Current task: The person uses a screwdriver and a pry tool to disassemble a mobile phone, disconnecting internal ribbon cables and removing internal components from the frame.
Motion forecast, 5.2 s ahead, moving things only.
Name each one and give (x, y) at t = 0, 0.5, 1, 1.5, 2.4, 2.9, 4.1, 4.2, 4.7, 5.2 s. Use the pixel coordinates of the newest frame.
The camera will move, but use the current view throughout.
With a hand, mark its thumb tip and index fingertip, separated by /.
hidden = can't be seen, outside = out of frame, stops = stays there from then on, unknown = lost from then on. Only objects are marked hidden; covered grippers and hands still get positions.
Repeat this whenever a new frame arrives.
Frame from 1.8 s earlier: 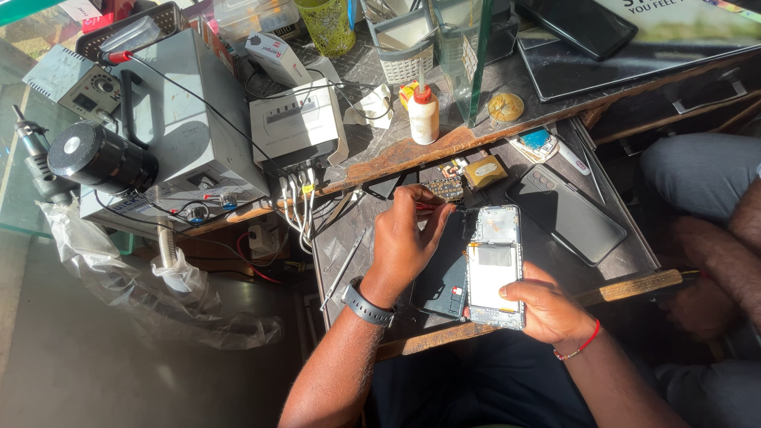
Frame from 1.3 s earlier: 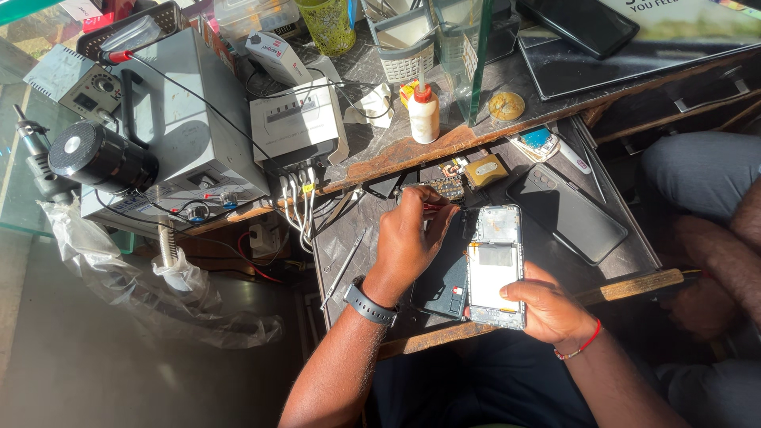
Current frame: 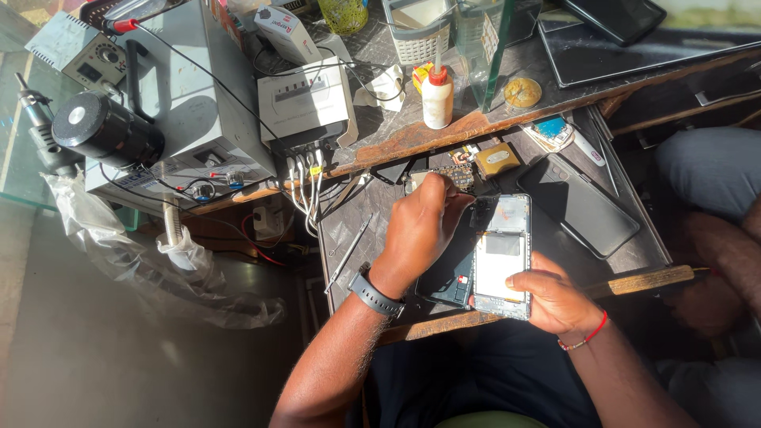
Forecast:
small red screwdriver: (458, 196) (458, 195) (459, 196) (458, 195) (469, 202) (481, 206) (481, 194) stops
left hand: (468, 201)/(446, 190) (467, 204)/(451, 186) (463, 206)/(449, 184) (473, 202)/(450, 183) (478, 206)/(464, 196) (487, 208)/(477, 196) (480, 202)/(473, 180) (475, 196)/(466, 185) (480, 194)/(461, 186) (473, 196)/(461, 191)

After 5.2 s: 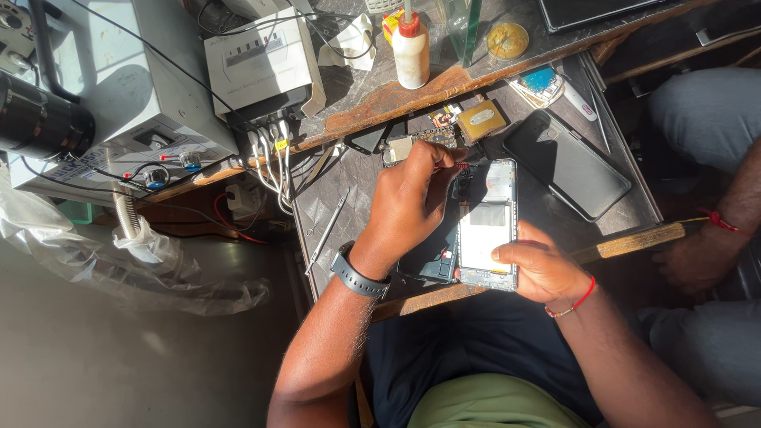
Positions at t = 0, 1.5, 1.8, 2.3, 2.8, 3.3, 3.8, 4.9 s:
small red screwdriver: (460, 166) (486, 165) (496, 164) hidden hidden hidden hidden hidden
left hand: (455, 168)/(442, 163) (491, 174)/(470, 163) (486, 173)/(480, 161) (503, 166)/(510, 150) (503, 163)/(504, 146) (510, 155)/(512, 134) (495, 166)/(505, 134) (513, 162)/(491, 151)

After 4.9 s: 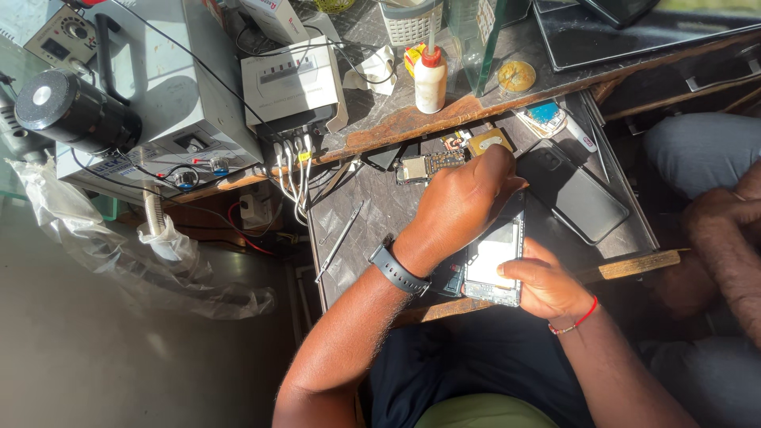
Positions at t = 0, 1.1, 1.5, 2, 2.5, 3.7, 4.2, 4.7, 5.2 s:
opened phone frame with white battery: (496, 247) (499, 231) (493, 240) (485, 237) (499, 232) (501, 234) (504, 239) (501, 234) (500, 233)
small red screwdriver: hidden hidden hidden (474, 164) (418, 217) (512, 202) (506, 211) (500, 219) (501, 219)
left hand: (520, 183)/(500, 172) (493, 187)/(500, 157) (511, 176)/(491, 163) (498, 174)/(469, 152) (443, 220)/(417, 206) (501, 199)/(522, 165) (514, 202)/(539, 162) (500, 225)/(510, 189) (494, 214)/(500, 201)
right hand: (501, 269)/(483, 237) (504, 242)/(485, 215) (502, 260)/(477, 234) (493, 262)/(470, 229) (506, 261)/(481, 228) stops

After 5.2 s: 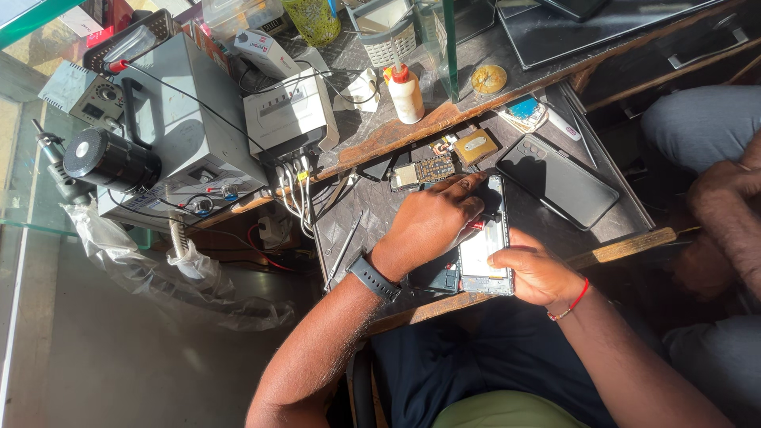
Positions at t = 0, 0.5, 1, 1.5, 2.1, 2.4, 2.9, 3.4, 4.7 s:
small red screwdriver: (477, 225) (481, 226) (482, 227) (477, 225) (474, 232) (472, 230) (471, 214) (485, 229) (493, 217)
left hand: (470, 221)/(474, 208) (468, 213)/(468, 201) (469, 211)/(469, 201) (472, 224)/(474, 201) (478, 232)/(497, 213) (477, 231)/(491, 208) (472, 219)/(485, 190) (478, 207)/(494, 185) (483, 204)/(496, 178)

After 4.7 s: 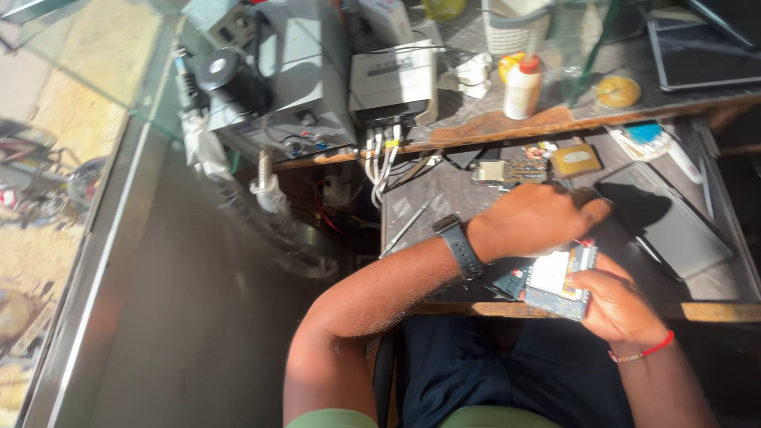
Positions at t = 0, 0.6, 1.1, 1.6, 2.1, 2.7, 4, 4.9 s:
opened phone frame with white battery: (564, 267) (563, 257) (557, 256) (566, 264) (569, 259) (554, 257) (555, 252) (553, 263)
small red screwdriver: (586, 243) (577, 242) (569, 239) (578, 220) (599, 220) (597, 231) (557, 209) (581, 241)
left hand: (578, 226)/(602, 203) (573, 217)/(581, 201) (564, 215)/(585, 195) (570, 231)/(596, 203) (586, 213)/(616, 215) (595, 217)/(619, 225) (544, 224)/(587, 183) (577, 221)/(599, 190)
right hand: (573, 281)/(552, 254) (567, 262)/(550, 232) (565, 258)/(553, 236) (579, 282)/(556, 251) (573, 280)/(553, 247) (560, 274)/(540, 245) stops

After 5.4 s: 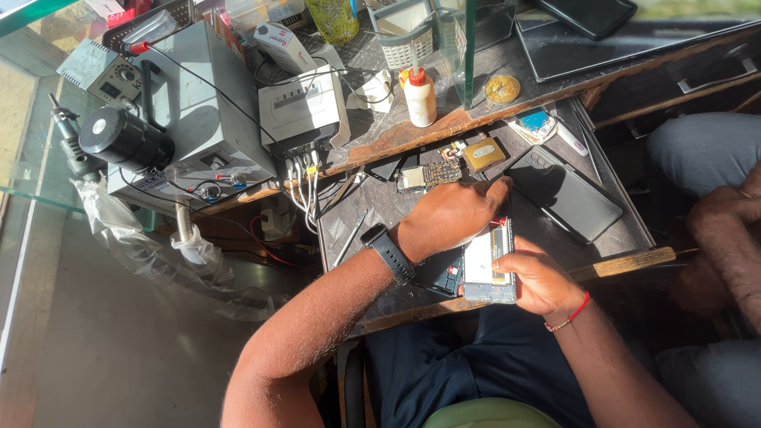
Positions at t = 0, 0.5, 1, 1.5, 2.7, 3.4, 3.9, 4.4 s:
small red screwdriver: (499, 221) (445, 182) (450, 190) (465, 191) (474, 175) (480, 172) (476, 173) (475, 179)
left hand: (487, 208)/(502, 179) (445, 193)/(455, 177) (459, 197)/(464, 183) (479, 235)/(472, 184) (477, 221)/(472, 185) (495, 226)/(473, 187) (492, 227)/(467, 192) (493, 222)/(489, 186)

